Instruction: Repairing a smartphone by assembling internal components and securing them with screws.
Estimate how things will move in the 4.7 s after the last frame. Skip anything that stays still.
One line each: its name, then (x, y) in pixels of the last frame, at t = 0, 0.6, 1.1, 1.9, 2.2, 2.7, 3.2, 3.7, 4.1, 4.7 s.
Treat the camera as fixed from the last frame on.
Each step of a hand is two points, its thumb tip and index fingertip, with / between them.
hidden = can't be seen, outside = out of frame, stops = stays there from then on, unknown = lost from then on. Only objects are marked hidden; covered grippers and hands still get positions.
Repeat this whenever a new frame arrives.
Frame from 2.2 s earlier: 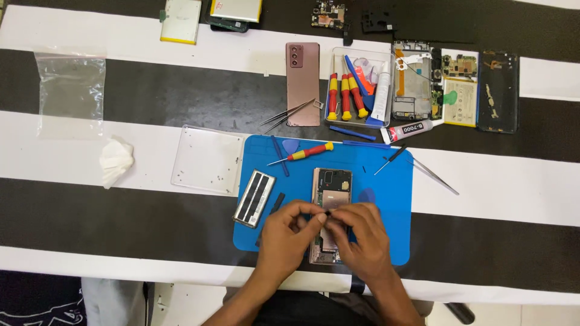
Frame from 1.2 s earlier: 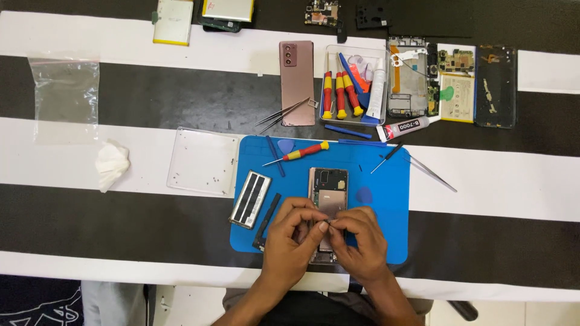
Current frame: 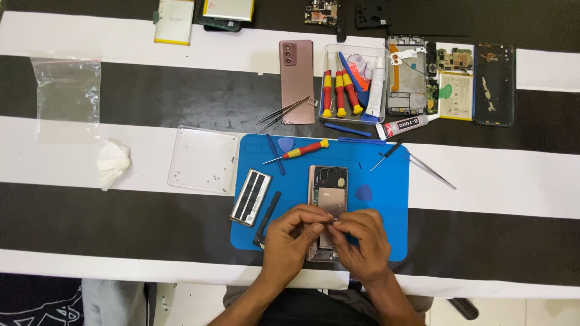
small black phone component: (330, 222) (326, 218) (325, 219) (324, 222) (323, 221) (318, 207) (375, 179) (358, 184) stops
left hand: (323, 223)/(329, 220) (318, 216)/(329, 218) (317, 213)/(329, 220) (320, 222)/(322, 219) (317, 221)/(318, 218) (314, 210)/(313, 206) (306, 209)/(305, 199) (321, 207)/(317, 180) (327, 193)/(330, 173) (329, 185)/(333, 166)
right hand: (329, 229)/(336, 226) (330, 224)/(335, 218) (328, 225)/(335, 218) (326, 227)/(329, 226) (325, 225)/(327, 224) (319, 218)/(322, 213) (374, 190)/(380, 182) (366, 189)/(367, 183) stops

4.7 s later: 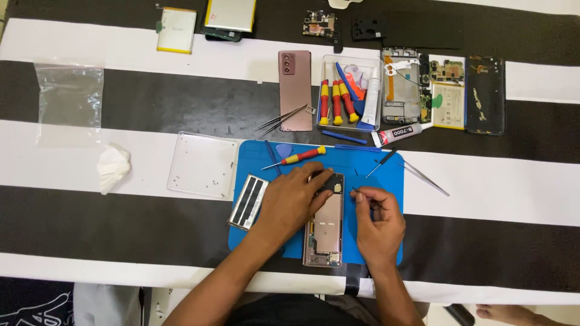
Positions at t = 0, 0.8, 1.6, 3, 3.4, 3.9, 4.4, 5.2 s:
small black phone component: (353, 189) (333, 194) hidden hidden (334, 199) (312, 203) stops
left hand: (327, 191)/(331, 172) (327, 194)/(326, 177) (321, 199)/(321, 179) (317, 192)/(324, 179) (304, 193)/(312, 175) (296, 193)/(302, 182) stops
right hand: (362, 194)/(362, 190) (338, 196)/(338, 197) (333, 205)/(334, 199) (338, 204)/(338, 202) (341, 206)/(339, 201) (314, 209)/(315, 204) (315, 209)/(313, 201) (319, 205)/(318, 198)

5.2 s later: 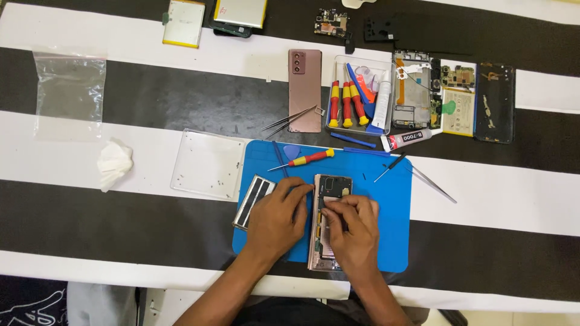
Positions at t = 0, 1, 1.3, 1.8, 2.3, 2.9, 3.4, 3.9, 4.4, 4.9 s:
left hand: (304, 198)/(310, 185) (306, 208)/(317, 203) stops

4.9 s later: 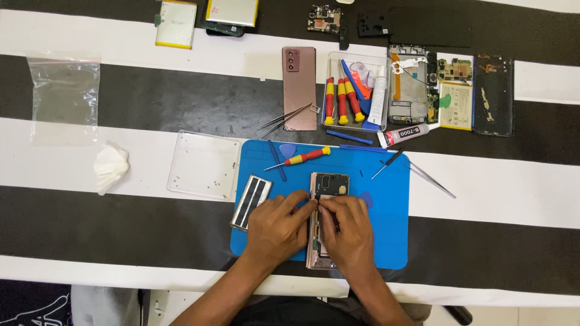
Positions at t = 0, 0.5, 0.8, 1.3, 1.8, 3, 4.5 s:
left hand: (305, 204)/(313, 201) (304, 203)/(313, 201) (299, 204)/(313, 200) (298, 205)/(315, 204) (299, 207)/(317, 199) (313, 204)/(312, 187) (255, 210)/(276, 197)
right hand: (322, 208)/(321, 201) (321, 209)/(321, 201) (323, 210)/(324, 199) (326, 190)/(329, 167) stops

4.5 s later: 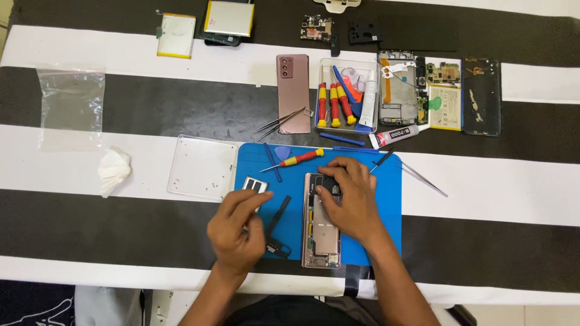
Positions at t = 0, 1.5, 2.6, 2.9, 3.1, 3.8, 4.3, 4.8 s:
red and yellow screwdriver: (298, 159) (298, 159) (298, 159) (298, 159) (298, 158) (312, 201) (253, 158) (226, 148)
left hand: (250, 208)/(269, 195) (247, 222)/(264, 209) (196, 194)/(211, 181) (251, 180)/(251, 167) (259, 167)/(258, 170) (265, 212)/(267, 221) (178, 190)/(180, 187) (181, 190)/(184, 179)
right hand: (318, 188)/(319, 169) (412, 171)/(414, 164) (428, 172)/(426, 165) (423, 171)/(420, 166) (422, 172)/(421, 167) (313, 202)/(306, 200) (247, 159)/(254, 125) (220, 143)/(226, 122)

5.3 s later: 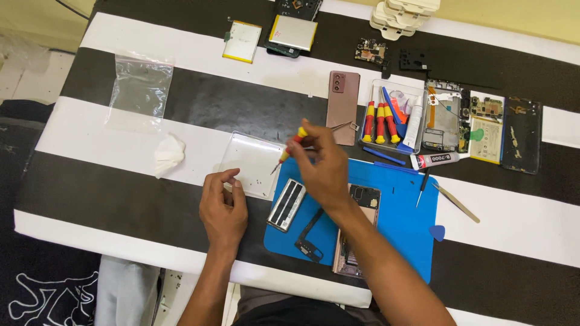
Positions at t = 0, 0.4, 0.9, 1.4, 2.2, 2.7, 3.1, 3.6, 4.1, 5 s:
red and yellow screwdriver: (291, 148) (387, 179) (402, 182) (398, 183) (401, 190) (401, 195) stops
left hand: (233, 183)/(238, 172) (322, 196)/(328, 189) (357, 199)/(356, 192) (354, 196)/(354, 196) (352, 201)/(347, 192) (352, 203)/(343, 181) stops
right hand: (293, 145)/(304, 124) (391, 179)/(418, 159) (412, 179)/(440, 162) (408, 180)/(434, 162) (412, 188)/(439, 171) (413, 196)/(443, 180) (412, 193)/(441, 177) (412, 196)/(442, 179) stops

